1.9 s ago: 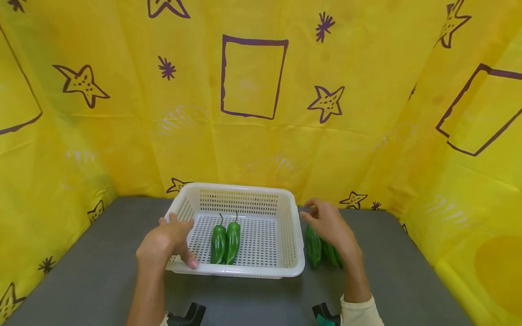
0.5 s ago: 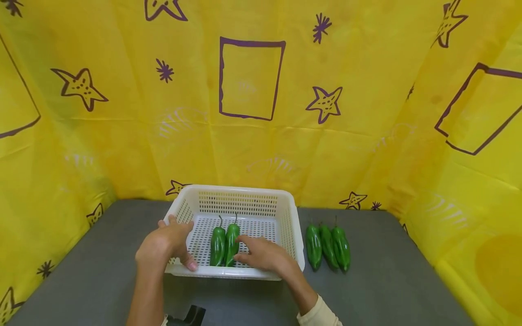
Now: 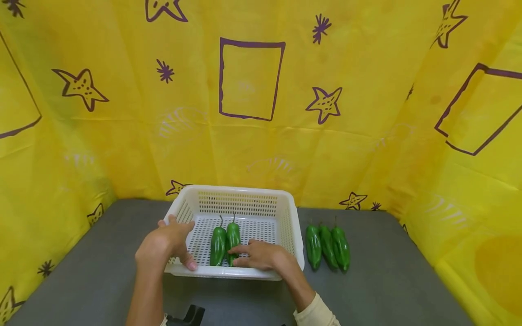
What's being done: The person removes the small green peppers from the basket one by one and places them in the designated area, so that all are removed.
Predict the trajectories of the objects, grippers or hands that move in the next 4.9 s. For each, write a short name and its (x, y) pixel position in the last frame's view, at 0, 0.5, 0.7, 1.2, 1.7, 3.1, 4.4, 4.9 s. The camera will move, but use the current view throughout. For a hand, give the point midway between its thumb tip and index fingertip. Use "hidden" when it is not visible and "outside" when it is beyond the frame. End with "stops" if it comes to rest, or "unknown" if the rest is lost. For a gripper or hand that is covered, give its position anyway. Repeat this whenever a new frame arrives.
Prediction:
small green pepper: (233, 243) (245, 237) (245, 237) (246, 239) (250, 231) (282, 218) hidden (354, 244)
right hand: (227, 262) (239, 261) (245, 256) (246, 249) (251, 241) (284, 226) unknown

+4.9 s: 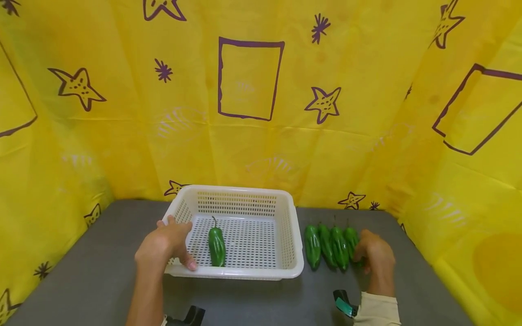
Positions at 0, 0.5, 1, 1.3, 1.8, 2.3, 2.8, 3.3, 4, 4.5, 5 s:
right hand: (360, 250) (356, 252) (358, 249) (352, 239) (318, 218) (262, 224) (214, 250) (207, 268) (211, 262) (209, 262) (211, 267)

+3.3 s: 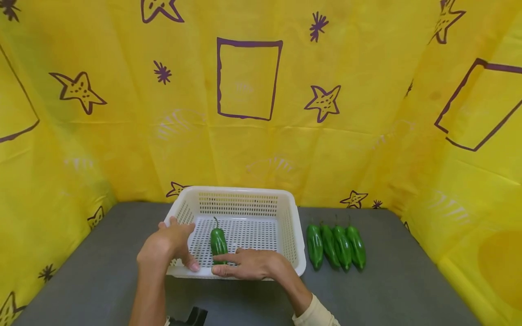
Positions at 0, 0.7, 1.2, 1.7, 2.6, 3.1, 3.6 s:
small green pepper: (219, 246) (214, 247) (215, 246) (214, 247) (234, 243) (246, 221) (270, 209)
right hand: (209, 268) (212, 262) (210, 262) (212, 267) (240, 249) (254, 232) (273, 220)

